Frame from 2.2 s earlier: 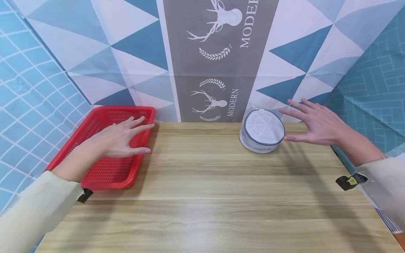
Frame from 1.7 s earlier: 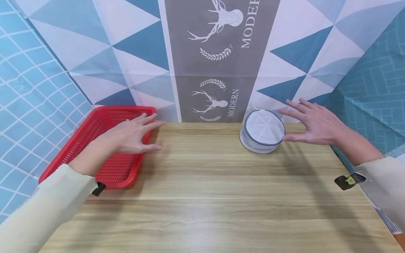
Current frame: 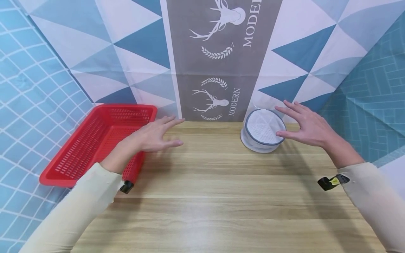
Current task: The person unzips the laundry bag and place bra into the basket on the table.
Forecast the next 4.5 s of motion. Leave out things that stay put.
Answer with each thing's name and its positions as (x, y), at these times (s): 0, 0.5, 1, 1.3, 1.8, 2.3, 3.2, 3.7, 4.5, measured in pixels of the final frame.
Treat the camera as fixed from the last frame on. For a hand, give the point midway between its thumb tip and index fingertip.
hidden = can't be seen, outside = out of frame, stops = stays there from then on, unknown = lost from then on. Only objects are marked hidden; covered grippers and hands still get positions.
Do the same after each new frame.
left hand: (178, 132) (183, 132) (192, 134) (193, 134) (198, 134) (203, 134) (213, 132) (216, 129) (222, 127)
right hand: (276, 120) (273, 121) (270, 123) (269, 122) (267, 120) (269, 118) (272, 116) stops

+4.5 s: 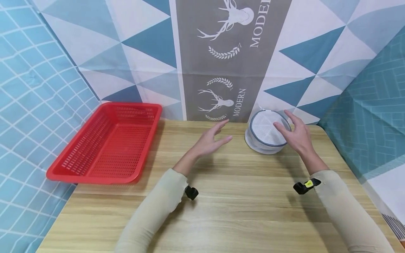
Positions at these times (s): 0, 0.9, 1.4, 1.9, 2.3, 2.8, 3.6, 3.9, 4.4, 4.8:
white mesh laundry bag: (267, 131) (267, 131) (267, 132) (265, 133) (264, 133) (263, 134) (258, 136) stops
right hand: (279, 115) (276, 119) (276, 123) (274, 124) (273, 125) (271, 126) (265, 129) stops

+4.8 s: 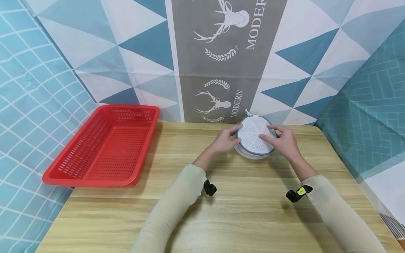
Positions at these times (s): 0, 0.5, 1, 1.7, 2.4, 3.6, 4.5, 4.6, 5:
white mesh laundry bag: (256, 137) (255, 137) (254, 137) (252, 138) (251, 139) (247, 142) (243, 143) stops
left hand: (239, 132) (238, 132) (237, 131) (236, 132) (235, 133) (231, 135) (227, 137) stops
right hand: (262, 130) (261, 129) (260, 130) (259, 131) (258, 132) (254, 135) (250, 137) stops

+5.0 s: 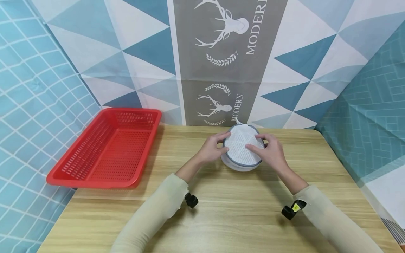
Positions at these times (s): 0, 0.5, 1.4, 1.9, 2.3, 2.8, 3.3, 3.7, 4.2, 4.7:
white mesh laundry bag: (242, 148) (240, 149) (235, 150) (232, 152) (230, 153) (227, 155) (226, 156) stops
left hand: (227, 141) (224, 142) (219, 144) (216, 146) (213, 147) (209, 148) (208, 150) (207, 150) (207, 149) (206, 138)
right hand: (249, 141) (247, 142) (242, 144) (238, 146) (236, 147) (233, 149) (231, 150) (231, 151) (232, 153) (226, 159)

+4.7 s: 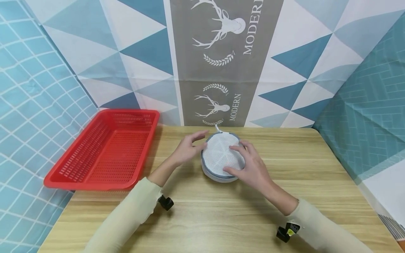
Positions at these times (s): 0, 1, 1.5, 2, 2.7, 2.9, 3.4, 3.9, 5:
left hand: (205, 138) (207, 140) (204, 145) (205, 139) (208, 140) (208, 141) (205, 145) (205, 137) (205, 146)
right hand: (224, 159) (220, 168) (223, 169) (221, 169) (218, 172) (218, 173) (224, 172) (218, 172) (223, 174)

